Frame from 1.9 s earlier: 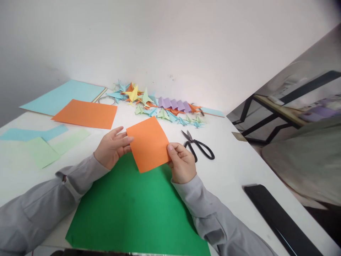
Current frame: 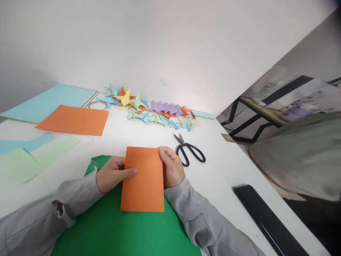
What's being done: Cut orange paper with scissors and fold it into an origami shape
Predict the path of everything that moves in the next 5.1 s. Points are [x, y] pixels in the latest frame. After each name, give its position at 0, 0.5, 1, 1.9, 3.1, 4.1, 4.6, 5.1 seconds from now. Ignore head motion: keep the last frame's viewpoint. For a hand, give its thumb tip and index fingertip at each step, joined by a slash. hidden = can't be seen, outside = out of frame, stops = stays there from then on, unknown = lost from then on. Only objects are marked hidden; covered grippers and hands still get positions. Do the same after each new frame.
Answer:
orange paper sheet: [143, 178] [136, 166] [124, 147] [115, 141] [115, 144] [121, 147] [119, 146] [123, 151]
black-handled scissors: [186, 148] [186, 148] [186, 148] [180, 148] [155, 178] [158, 180] [158, 177] [157, 177]
left hand: [141, 171]/[144, 170] [135, 157]/[138, 157] [121, 141]/[123, 139] [112, 137]/[112, 131] [112, 138]/[112, 129] [119, 145]/[123, 138] [122, 147]/[120, 135] [126, 151]/[125, 140]
right hand: [160, 149]/[156, 154] [149, 156]/[146, 163] [158, 155]/[156, 158] [177, 153]/[182, 144] [166, 155]/[139, 165] [158, 185]/[138, 172] [166, 157]/[134, 162] [169, 154]/[138, 173]

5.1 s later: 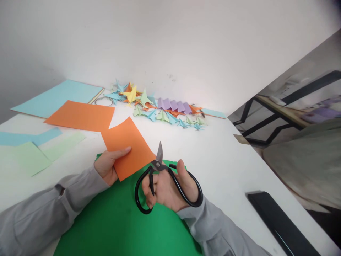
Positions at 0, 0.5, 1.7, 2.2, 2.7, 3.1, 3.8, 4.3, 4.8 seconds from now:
orange paper sheet: [128, 149] [127, 146] [124, 142] [126, 144] [126, 145] [125, 143] [127, 147] [126, 144] [129, 150]
left hand: [131, 148]/[131, 137] [132, 147]/[129, 135] [130, 143]/[128, 136] [133, 145]/[130, 138] [133, 146]/[130, 139] [131, 144]/[129, 136] [134, 148]/[132, 141] [133, 146]/[131, 139] [136, 152]/[136, 144]
right hand: [177, 154]/[144, 172] [183, 154]/[144, 168] [184, 151]/[142, 153] [179, 153]/[143, 166] [181, 152]/[143, 157] [181, 152]/[142, 154] [180, 153]/[142, 165] [182, 151]/[143, 153] [178, 153]/[143, 156]

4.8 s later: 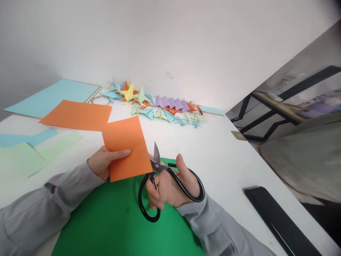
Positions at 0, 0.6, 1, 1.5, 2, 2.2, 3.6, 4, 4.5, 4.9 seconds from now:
orange paper sheet: [126, 149] [128, 151] [127, 150] [126, 149] [128, 155] [129, 155] hidden [134, 173] stops
left hand: [133, 150]/[134, 142] [129, 144]/[132, 139] [129, 144]/[129, 136] [128, 142]/[127, 134] [131, 148]/[133, 141] [131, 148]/[133, 141] unknown
right hand: [176, 151]/[141, 154] [177, 151]/[142, 157] [177, 150]/[141, 155] [182, 149]/[143, 152] [176, 152]/[141, 165] [178, 151]/[141, 165] [181, 150]/[143, 153] [182, 150]/[157, 186] [182, 151]/[166, 192] [181, 150]/[168, 189]

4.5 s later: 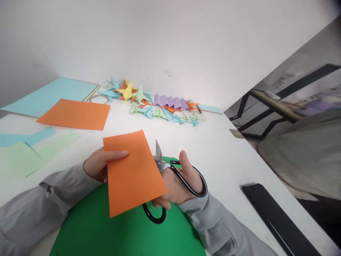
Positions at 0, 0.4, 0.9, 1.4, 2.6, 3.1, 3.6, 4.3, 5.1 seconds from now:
orange paper sheet: [132, 171] [132, 170] [132, 168] [131, 164] hidden [134, 173] [137, 180] [139, 185] [139, 183]
black-handled scissors: [168, 178] [168, 177] [167, 177] [168, 173] [169, 174] [169, 172] [168, 173] [168, 170] [169, 169]
left hand: [131, 152]/[136, 154] [130, 154]/[136, 152] [132, 153]/[136, 148] [131, 149]/[133, 144] unknown
right hand: [180, 149]/[164, 190] [179, 149]/[166, 187] [179, 149]/[147, 167] [181, 148]/[143, 152] [181, 148]/[141, 165] [183, 147]/[142, 154] [178, 146]/[142, 150] stops

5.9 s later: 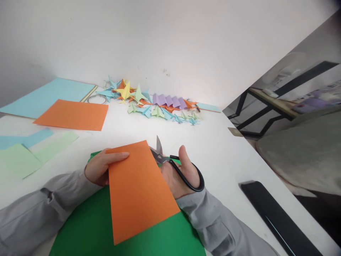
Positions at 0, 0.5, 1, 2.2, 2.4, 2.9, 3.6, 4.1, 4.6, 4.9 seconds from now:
orange paper sheet: [139, 189] [140, 194] [141, 191] [140, 195] [140, 196] [140, 183] [131, 160] [140, 164] [126, 143] [136, 144]
orange paper sheet: hidden hidden hidden hidden hidden hidden hidden [125, 174] [114, 144] [117, 149]
black-handled scissors: [167, 167] [166, 167] [167, 165] [165, 165] [166, 165] [184, 147] [186, 140] [193, 142] stops
left hand: [131, 153]/[133, 160] [133, 155]/[136, 161] [133, 154]/[133, 161] [133, 157]/[135, 163] [134, 158]/[135, 165] [131, 151]/[130, 162] [125, 147]/[123, 142] [126, 151]/[125, 145] [106, 129]/[108, 130] [109, 131]/[112, 132]
right hand: [179, 144]/[143, 149] [177, 143]/[143, 147] [178, 143]/[145, 143] [177, 144]/[142, 147] [180, 144]/[142, 146] [189, 135]/[178, 136] [185, 142]/[187, 138] [165, 145]/[156, 147] [153, 147]/[149, 149] [152, 148]/[154, 155]

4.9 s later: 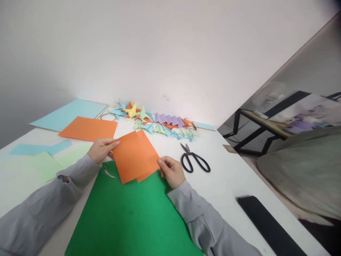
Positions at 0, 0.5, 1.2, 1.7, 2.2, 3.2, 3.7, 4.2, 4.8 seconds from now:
orange paper sheet: [143, 155] [144, 153] [145, 155] [142, 156] [150, 158] [149, 158] [148, 162] stops
orange paper sheet: [131, 156] [112, 137] [100, 134] stops
left hand: [123, 142]/[123, 144] [113, 141]/[114, 136] [138, 169]/[142, 147] [140, 166]/[137, 146] [139, 170]/[138, 139] [143, 166]/[142, 165] [142, 163]/[139, 167] [141, 158]/[137, 159] [142, 158]/[141, 156]
right hand: [157, 158]/[157, 165] [159, 157]/[159, 162] [163, 164]/[161, 163] [157, 178]/[159, 154] [161, 171]/[161, 164] [167, 163]/[163, 162] [160, 164]/[165, 167] [159, 163]/[163, 160] [160, 162]/[163, 162]

